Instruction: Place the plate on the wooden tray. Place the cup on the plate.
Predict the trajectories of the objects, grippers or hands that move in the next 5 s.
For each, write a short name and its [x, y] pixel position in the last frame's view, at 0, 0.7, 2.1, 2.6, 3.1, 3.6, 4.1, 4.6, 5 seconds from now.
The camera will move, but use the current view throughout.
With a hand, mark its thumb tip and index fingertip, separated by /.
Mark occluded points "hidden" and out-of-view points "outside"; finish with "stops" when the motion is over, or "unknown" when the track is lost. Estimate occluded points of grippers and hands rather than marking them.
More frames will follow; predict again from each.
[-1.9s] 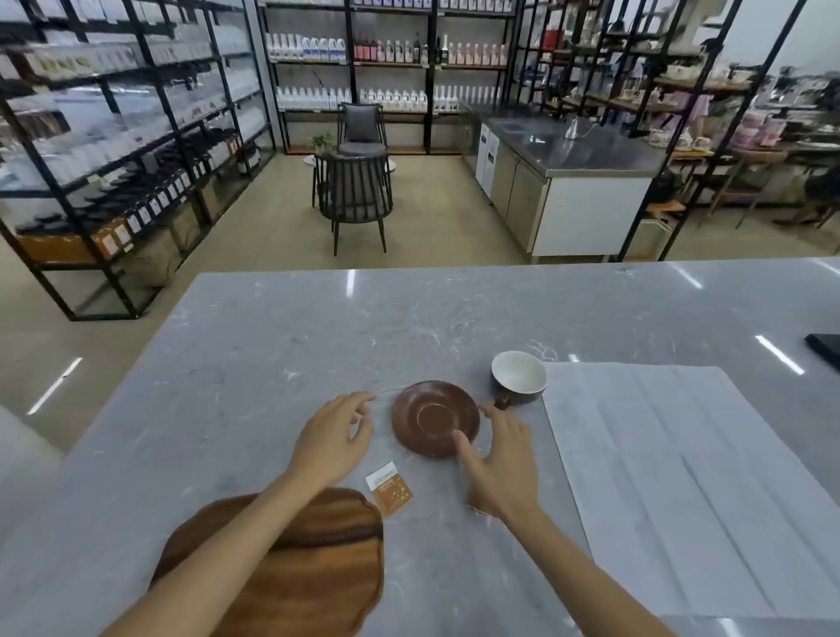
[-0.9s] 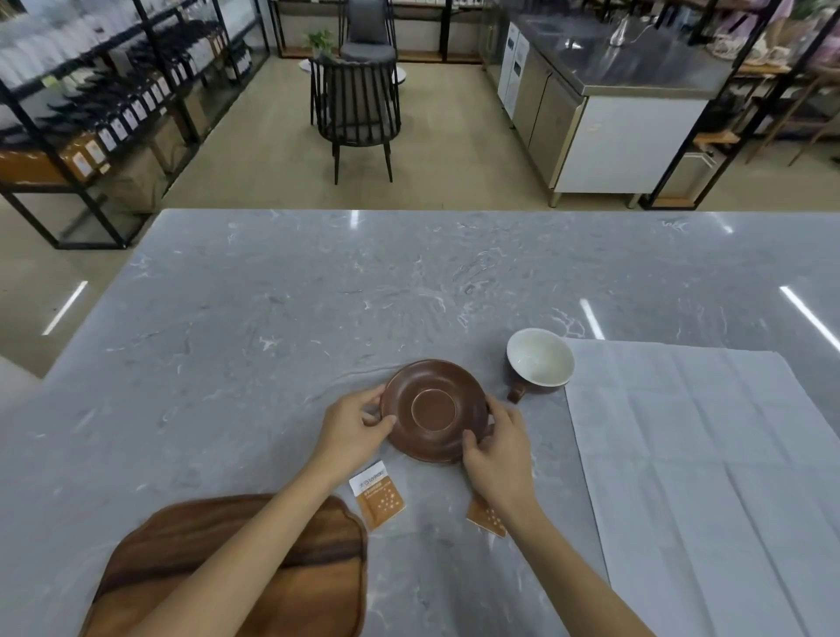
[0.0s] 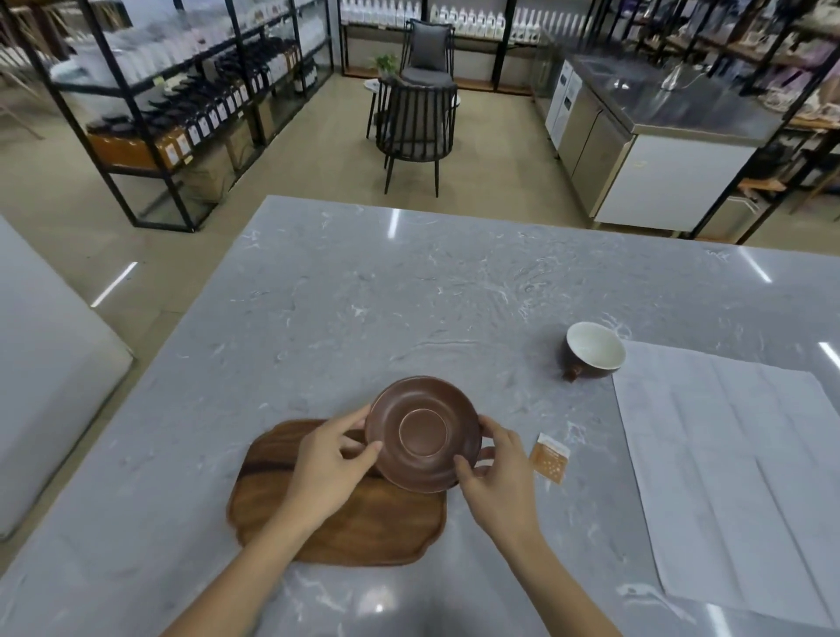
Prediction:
brown saucer plate: [423, 432] [361, 480] [368, 482] [366, 484] [364, 496] stops
brown cup with white interior: [593, 351] [593, 351] [593, 351] [593, 351] [593, 351] [593, 351] [593, 348] [583, 348] [549, 352]
left hand: [380, 445]/[373, 400] [307, 494]/[301, 447] [312, 507]/[304, 454] [309, 474]/[309, 441] [463, 372]/[468, 353] [571, 333]/[569, 315] [573, 342]/[587, 321] [564, 342]/[571, 318] [527, 352]/[532, 321]
right hand: [458, 458]/[475, 416] [385, 510]/[411, 462] [377, 531]/[412, 490] [407, 517]/[420, 494] [555, 425]/[551, 417] [587, 368]/[570, 373] [574, 366]/[557, 366] [569, 374]/[555, 373] [539, 384]/[521, 392]

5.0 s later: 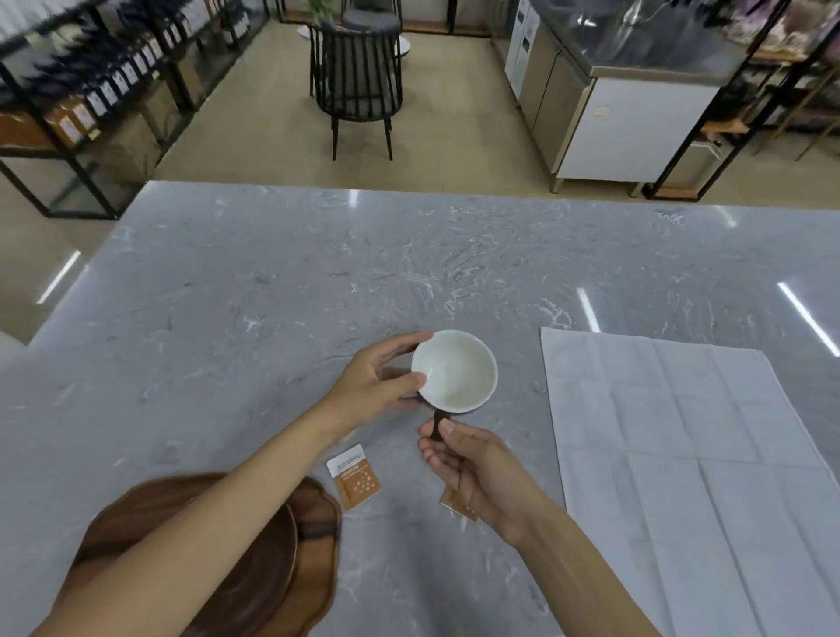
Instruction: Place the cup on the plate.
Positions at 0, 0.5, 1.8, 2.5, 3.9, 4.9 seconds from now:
brown cup with white interior: [454, 373] [344, 432] [193, 583] [200, 570] [204, 562] [200, 568]
left hand: [426, 376]/[432, 336] [310, 448]/[312, 396] [150, 608]/[156, 537] [150, 619]/[162, 527] [148, 613]/[149, 528] [359, 625]/[378, 580]
right hand: [436, 420]/[414, 431] [327, 500]/[296, 519] outside [237, 588]/[243, 552] [233, 578]/[243, 530] [467, 630]/[448, 624]

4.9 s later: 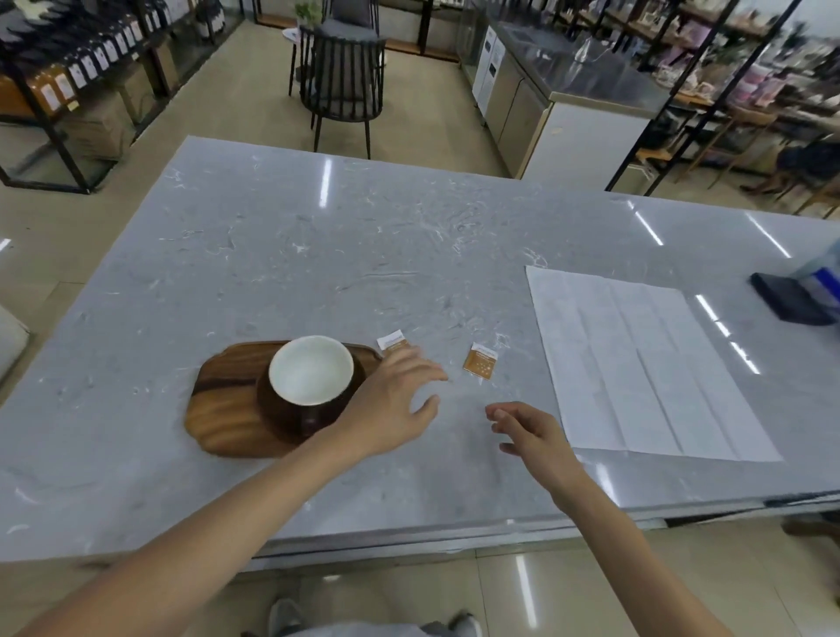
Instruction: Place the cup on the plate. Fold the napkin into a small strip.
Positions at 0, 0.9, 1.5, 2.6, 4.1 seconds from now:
white napkin: [634, 357] [634, 357] [605, 387] [612, 391] [570, 430]
left hand: [435, 397]/[444, 375] [575, 439]/[583, 436] [555, 443]/[567, 447] [552, 342]/[569, 343] [506, 351]/[511, 350]
right hand: [500, 414]/[486, 414] [671, 471]/[661, 440] [730, 510]/[724, 486] outside [667, 367]/[672, 362]

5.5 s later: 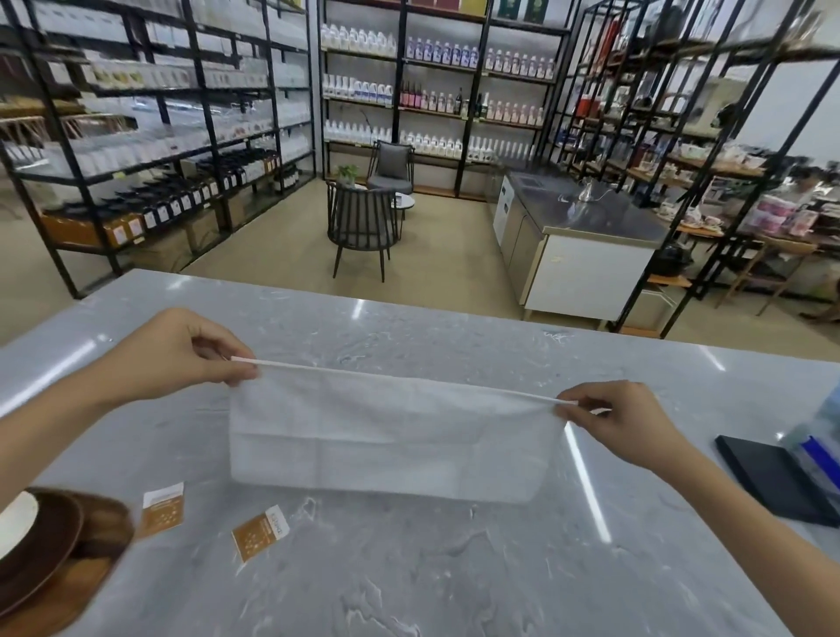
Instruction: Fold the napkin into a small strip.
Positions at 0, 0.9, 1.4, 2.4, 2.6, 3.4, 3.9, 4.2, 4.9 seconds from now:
white napkin: [391, 436] [399, 410] [414, 451] [430, 584] [429, 587] [427, 589] [427, 589] [427, 589] [436, 617]
left hand: [252, 377]/[258, 365] [244, 358]/[255, 345] [235, 397]/[249, 384] [311, 497]/[312, 497] [308, 499]/[309, 493] [388, 587]/[383, 533] [355, 589]/[337, 528] [388, 574]/[388, 535] [553, 534]/[577, 535]
right hand: [561, 410]/[557, 412] [570, 390]/[560, 381] [606, 441]/[592, 438] [557, 530]/[561, 535] [552, 532]/[568, 535] [431, 584]/[457, 537] [543, 620]/[573, 580] outside outside

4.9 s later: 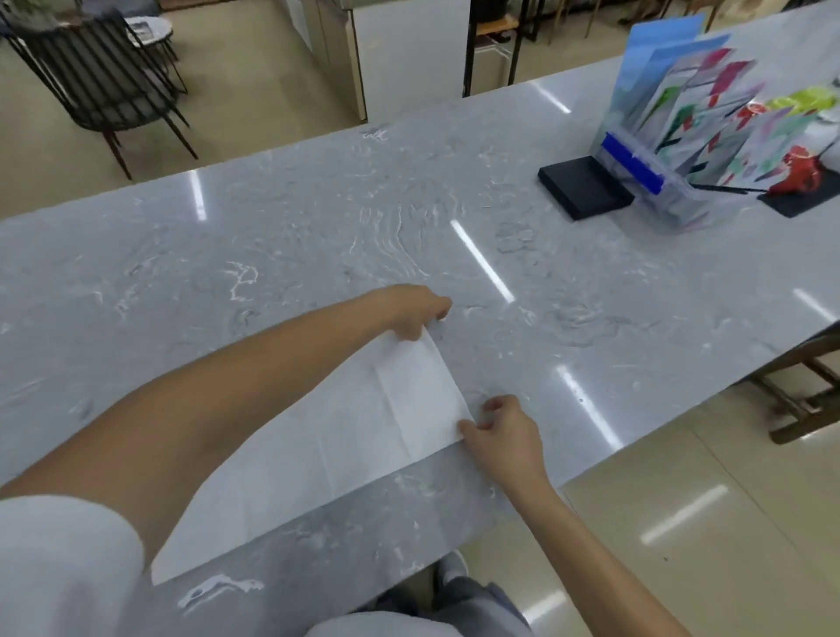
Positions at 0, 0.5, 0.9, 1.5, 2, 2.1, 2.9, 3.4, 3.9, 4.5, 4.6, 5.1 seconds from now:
white napkin: [328, 447] [322, 431] [346, 381] [306, 386] [321, 408] [324, 409] [323, 408] [323, 409] [323, 409] [317, 423] [315, 430] [316, 435]
left hand: [409, 329]/[432, 319] [402, 316]/[404, 310] [325, 245]/[323, 243] [215, 308]/[226, 297] [240, 459]/[252, 450] [248, 471]/[259, 462] [246, 474]/[255, 473] [274, 425]/[281, 420] [312, 368]/[297, 331] [275, 385]/[274, 358] [265, 391]/[265, 368] [346, 357]/[346, 333]
right hand: [464, 424]/[486, 411] [473, 398]/[470, 402] [451, 257]/[448, 257] [384, 291]/[382, 289] [400, 443]/[391, 436] [403, 459]/[393, 450] [410, 485]/[403, 472] [370, 427]/[373, 416] [375, 359]/[386, 324] [393, 395]/[408, 362] [389, 402]/[408, 373] [391, 450]/[420, 445]

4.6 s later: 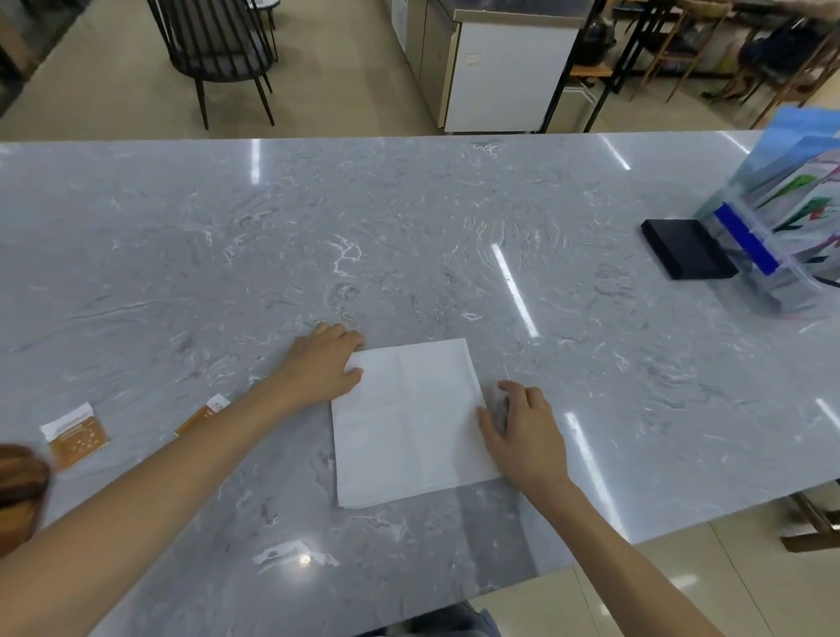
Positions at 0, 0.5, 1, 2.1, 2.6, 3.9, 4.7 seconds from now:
white napkin: [412, 420] [410, 426] [410, 419] [390, 417] [389, 415] [388, 409] [409, 423]
left hand: [359, 369]/[360, 346] [445, 356]/[443, 332] [446, 344]/[464, 341] [317, 464]/[325, 463] [315, 411]/[320, 406] [363, 400]/[347, 356] [385, 493]/[371, 444]
right hand: [483, 411]/[502, 387] [477, 459]/[504, 462] [492, 458]/[501, 448] [484, 479]/[470, 467] [465, 400]/[463, 385] [416, 400]/[425, 358] [442, 357]/[437, 321]

